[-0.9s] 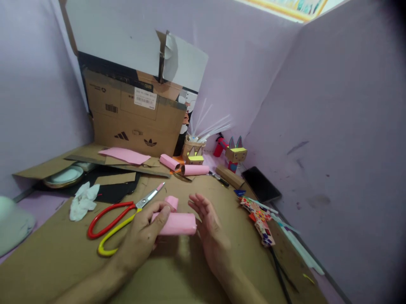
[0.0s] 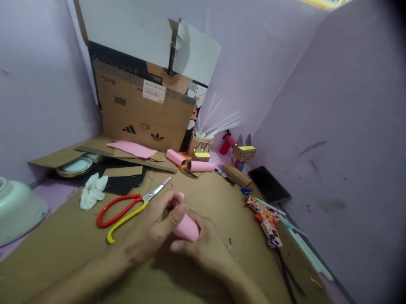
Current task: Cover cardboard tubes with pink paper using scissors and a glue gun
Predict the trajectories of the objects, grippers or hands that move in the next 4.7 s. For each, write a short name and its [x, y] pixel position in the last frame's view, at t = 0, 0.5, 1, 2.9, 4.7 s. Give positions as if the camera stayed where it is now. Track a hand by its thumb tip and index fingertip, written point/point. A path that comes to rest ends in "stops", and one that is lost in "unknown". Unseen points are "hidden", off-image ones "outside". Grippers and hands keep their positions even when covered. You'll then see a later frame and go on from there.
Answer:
pink paper-covered cardboard tube: [185, 225] [183, 220] [182, 221] [248, 189] [178, 214]
pink paper-covered cardboard tube: [176, 158] [176, 158] [176, 158] [176, 158] [177, 147]
left hand: [185, 200]/[182, 207] [189, 207]/[185, 194] [186, 201]/[181, 195] [158, 201]/[170, 185] [181, 216]/[183, 204]
right hand: [169, 246]/[171, 222] [194, 223]/[172, 237] [177, 234]/[172, 225] [238, 191]/[240, 189] [177, 153]/[177, 143]

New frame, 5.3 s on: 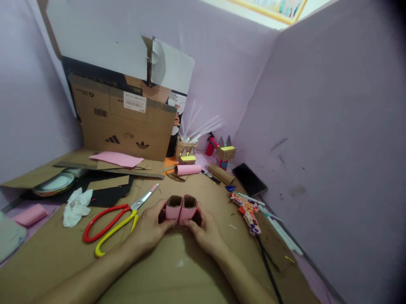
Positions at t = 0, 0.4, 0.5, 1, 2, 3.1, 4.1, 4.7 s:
pink paper-covered cardboard tube: [173, 209] [174, 209] [173, 210] [173, 209] [164, 200] stops
pink paper-covered cardboard tube: [188, 209] [188, 209] [188, 210] [188, 209] [196, 210] [197, 215] [183, 221] [202, 201]
left hand: [175, 219]/[176, 205] [177, 221]/[177, 206] [177, 221]/[177, 206] [179, 221]/[177, 213] [169, 208]/[166, 199] [161, 207]/[146, 186] [182, 229]/[185, 212] [163, 208]/[155, 194]
right hand: [185, 221]/[182, 200] [184, 220]/[181, 203] [184, 220]/[181, 204] [184, 221]/[181, 201] [189, 215]/[190, 206] [182, 227]/[187, 214] [184, 238]/[178, 209] [194, 211]/[196, 205]

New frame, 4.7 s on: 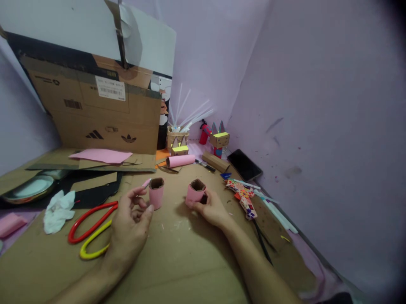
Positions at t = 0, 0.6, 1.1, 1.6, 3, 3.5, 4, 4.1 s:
pink paper-covered cardboard tube: [156, 193] [157, 192] [165, 191] stops
pink paper-covered cardboard tube: [195, 192] [195, 192] [192, 193] [193, 193] [169, 224] [164, 221] [166, 214] [167, 215]
left hand: [153, 203]/[144, 190] [161, 205]/[160, 190] [167, 202]/[167, 192] [165, 199]/[152, 174] [161, 226]/[174, 212] unknown
right hand: [188, 203]/[190, 196] [188, 205]/[188, 191] [186, 206]/[187, 196] [185, 203]/[187, 190] [174, 228]/[170, 230] [173, 228]/[165, 226] [182, 219]/[170, 216] [182, 221]/[171, 219]

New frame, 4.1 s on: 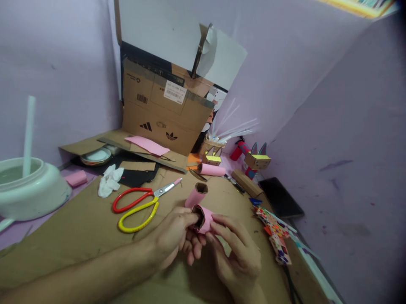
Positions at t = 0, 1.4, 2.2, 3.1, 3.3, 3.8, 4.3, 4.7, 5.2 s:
pink paper-covered cardboard tube: [202, 220] [203, 231] [204, 233] [207, 232] [206, 232] [206, 233] stops
left hand: [206, 213]/[207, 227] [209, 235]/[211, 221] [201, 241]/[216, 227] [210, 243]/[215, 218] [207, 247]/[217, 220] [214, 246]/[217, 231] [212, 244]/[218, 237] [212, 246]/[220, 227] [212, 243]/[219, 240]
right hand: [215, 232]/[209, 226] [215, 232]/[207, 226] [215, 229]/[212, 219] [218, 240]/[217, 240] [218, 241]/[216, 242] [220, 244]/[220, 246] [219, 244]/[216, 241] [215, 242]/[212, 246] [212, 244]/[212, 249]

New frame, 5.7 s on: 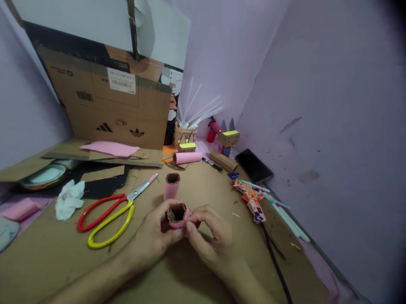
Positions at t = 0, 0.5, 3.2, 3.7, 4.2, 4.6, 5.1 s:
colorful patterned glue gun: [251, 198] hidden hidden hidden [232, 238] [233, 181] [229, 187]
left hand: [193, 228]/[187, 214] [190, 225]/[184, 209] [165, 226]/[183, 213] [166, 224]/[183, 214] [172, 221]/[181, 210] [186, 229]/[189, 220] [184, 227]/[188, 207]

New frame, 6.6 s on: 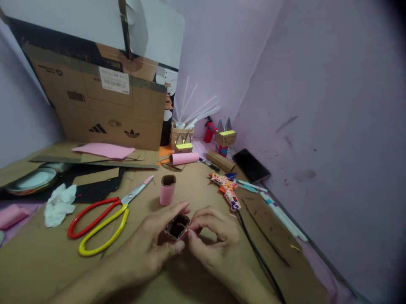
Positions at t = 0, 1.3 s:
left hand: [184, 240]/[188, 206] [182, 226]/[185, 196]
right hand: [193, 229]/[187, 234] [182, 221]/[184, 218]

